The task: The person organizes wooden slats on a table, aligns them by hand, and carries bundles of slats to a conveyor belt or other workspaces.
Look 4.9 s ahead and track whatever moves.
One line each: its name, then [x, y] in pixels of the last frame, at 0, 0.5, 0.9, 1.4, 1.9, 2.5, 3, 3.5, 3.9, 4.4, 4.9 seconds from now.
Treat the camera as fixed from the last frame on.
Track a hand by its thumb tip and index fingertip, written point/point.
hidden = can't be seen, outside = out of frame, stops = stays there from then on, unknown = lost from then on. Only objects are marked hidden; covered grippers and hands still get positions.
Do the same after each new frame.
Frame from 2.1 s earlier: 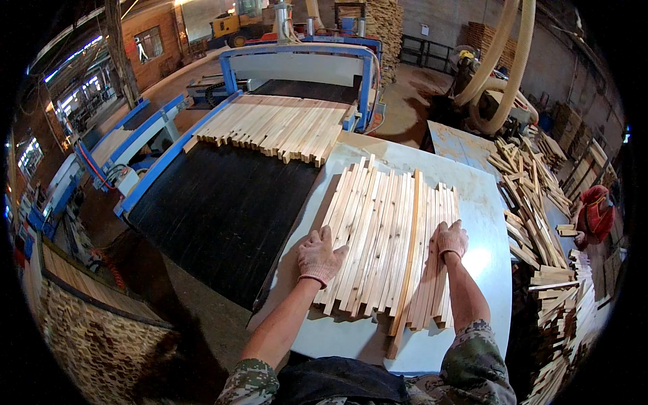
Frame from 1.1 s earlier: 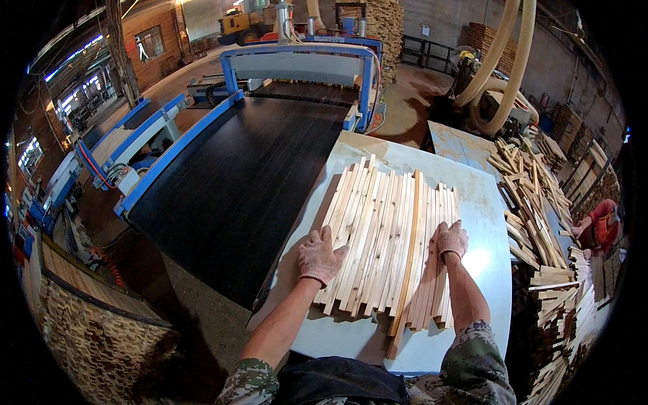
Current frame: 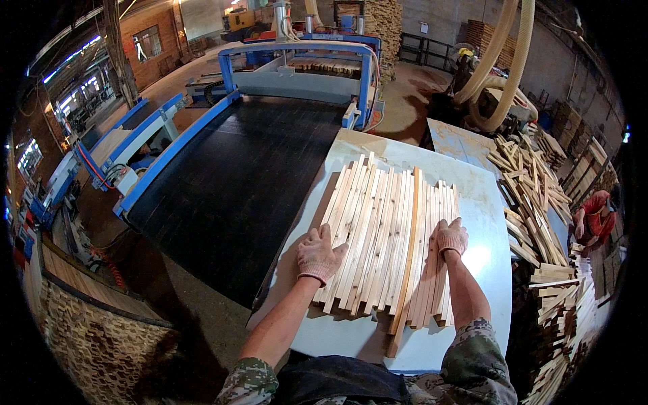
wide bundle of pale slats with one long orange slat: [387, 241] [387, 241] [387, 241] [387, 241] [387, 241] [387, 241] [387, 241] [387, 241] [390, 245] [398, 244] [401, 242]
left hand: [345, 247]/[324, 226] [345, 247]/[324, 226] [345, 247]/[324, 226] [345, 247]/[324, 227] [345, 247]/[324, 226] [346, 247]/[324, 225] [346, 247]/[324, 226] [346, 248]/[326, 227] [345, 249]/[324, 230] [357, 248]/[336, 227] [358, 243]/[336, 223]
right hand: [445, 222]/[457, 223] [445, 222]/[458, 223] [445, 223]/[458, 223] [445, 222]/[458, 223] [445, 222]/[457, 224] [445, 222]/[458, 224] [445, 222]/[460, 222] [447, 223]/[459, 226] [444, 227]/[456, 227] [466, 251]/[470, 267] [460, 251]/[468, 263]

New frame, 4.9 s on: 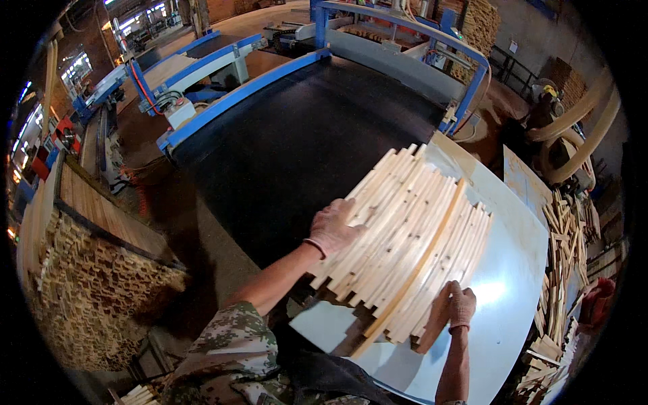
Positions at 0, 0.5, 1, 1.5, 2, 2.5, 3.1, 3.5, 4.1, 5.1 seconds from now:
wide bundle of pale slats with one long orange slat: [405, 243] [385, 248] [384, 234] [407, 209] [233, 110] stops
left hand: [363, 229]/[351, 201] [343, 227]/[325, 203] [334, 221]/[321, 200] [410, 221]/[412, 205] outside outside outside/[496, 404] [533, 379]/[529, 378] [551, 361]/[549, 352] [542, 375]/[542, 367]
right hand: [454, 283]/[456, 298] [424, 277]/[424, 292] [407, 271]/[406, 279] [396, 368]/[394, 364] outside outside outside outside [534, 393]/[531, 394] [535, 393]/[530, 392]

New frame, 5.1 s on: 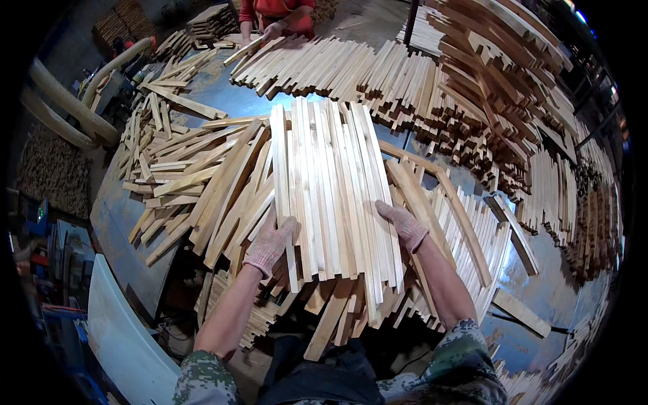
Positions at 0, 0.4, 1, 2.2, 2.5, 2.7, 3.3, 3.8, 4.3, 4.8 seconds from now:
bundle of pale wooden slats: [332, 194] [334, 195] [337, 202] [312, 286] outside outside outside outside outside outside
left hand: [294, 217]/[281, 202] [308, 219]/[295, 203] [299, 227]/[306, 226] [291, 342]/[266, 301] outside outside outside outside outside outside
right hand: [376, 200]/[368, 204] [379, 205]/[370, 207] [385, 217]/[374, 218] [390, 292]/[378, 283] outside outside outside outside outside outside

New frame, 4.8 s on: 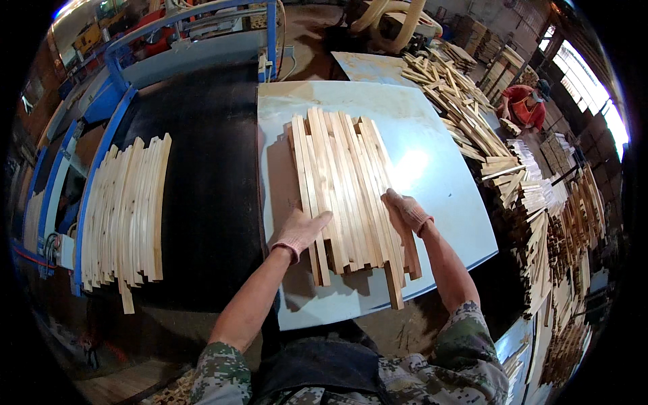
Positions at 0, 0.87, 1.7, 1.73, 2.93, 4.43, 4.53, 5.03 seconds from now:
bundle of pale wooden slats: [347, 194] [371, 186] [328, 215] [327, 214] [291, 216] [292, 107] stops
small stack of pale wooden slats: hidden hidden [441, 196] [441, 196] [441, 216] [452, 240] stops
left hand: [330, 214]/[315, 211] [368, 184]/[355, 174] [312, 244]/[282, 230] [311, 246]/[281, 234] [289, 249]/[270, 226] [159, 286]/[131, 287] [148, 287]/[122, 286] [133, 291]/[109, 283]
right hand: [387, 193]/[388, 200] [420, 168]/[419, 174] [367, 226]/[380, 224] [366, 227]/[380, 225] [413, 247]/[425, 230] [410, 237]/[415, 222] [407, 237]/[411, 224] [396, 240]/[399, 229]

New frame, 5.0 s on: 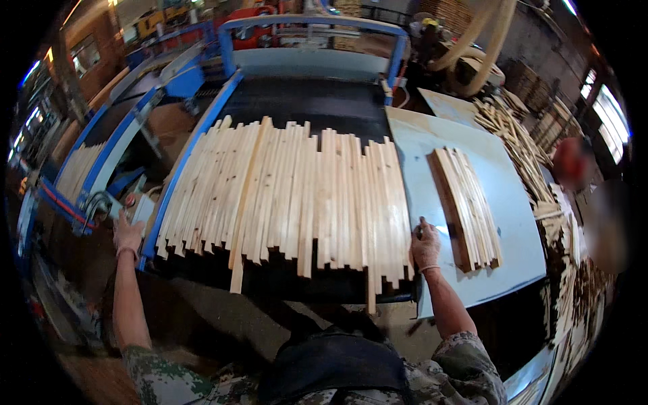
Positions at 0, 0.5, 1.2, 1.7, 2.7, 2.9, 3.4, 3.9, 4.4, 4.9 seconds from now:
small stack of pale wooden slats: [466, 208] [466, 208] [466, 208] [470, 205] [443, 200] [447, 200] [463, 190] stops
left hand: [138, 224]/[118, 210] [248, 279]/[262, 274] [335, 284]/[345, 280] [412, 248]/[407, 231] [407, 220]/[396, 198] [412, 212]/[399, 191] [439, 255]/[444, 249] [411, 287]/[407, 286] [398, 283]/[393, 284] [430, 289]/[423, 288]
right hand: [410, 233]/[414, 223] [395, 239]/[406, 225] [398, 256]/[409, 237] [477, 224]/[484, 220] [435, 205]/[438, 208] [446, 213]/[444, 212] [436, 284]/[432, 281] [380, 349]/[370, 354] [403, 357]/[395, 361] [405, 364]/[394, 366]

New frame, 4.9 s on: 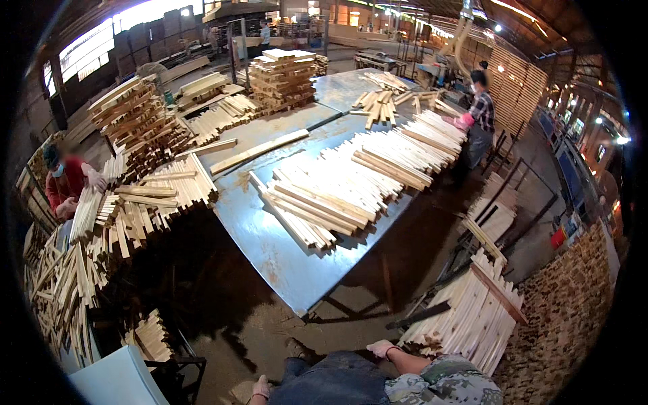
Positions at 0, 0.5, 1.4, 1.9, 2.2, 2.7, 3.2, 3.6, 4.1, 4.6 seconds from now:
small bunch of tan wooden slats: [316, 208] [316, 208] [321, 192] [318, 188] [308, 191] [308, 186] [312, 180] [312, 179] [316, 176] [319, 176]
left hand: [266, 373]/[270, 378] [281, 321]/[284, 326] [334, 250]/[336, 258] [331, 250]/[329, 252] [315, 258]/[310, 260] [322, 248]/[319, 249] [336, 242]/[333, 245] [338, 241]/[329, 249] [339, 238]/[322, 245] [333, 242]/[320, 249]
right hand: [365, 346]/[371, 348] [364, 306]/[366, 310] [358, 231]/[360, 224] [354, 234]/[350, 229] [335, 239]/[336, 239] [340, 241]/[340, 239] [351, 230]/[353, 229] [350, 232]/[354, 229] [348, 231]/[350, 232] [346, 230]/[343, 233]

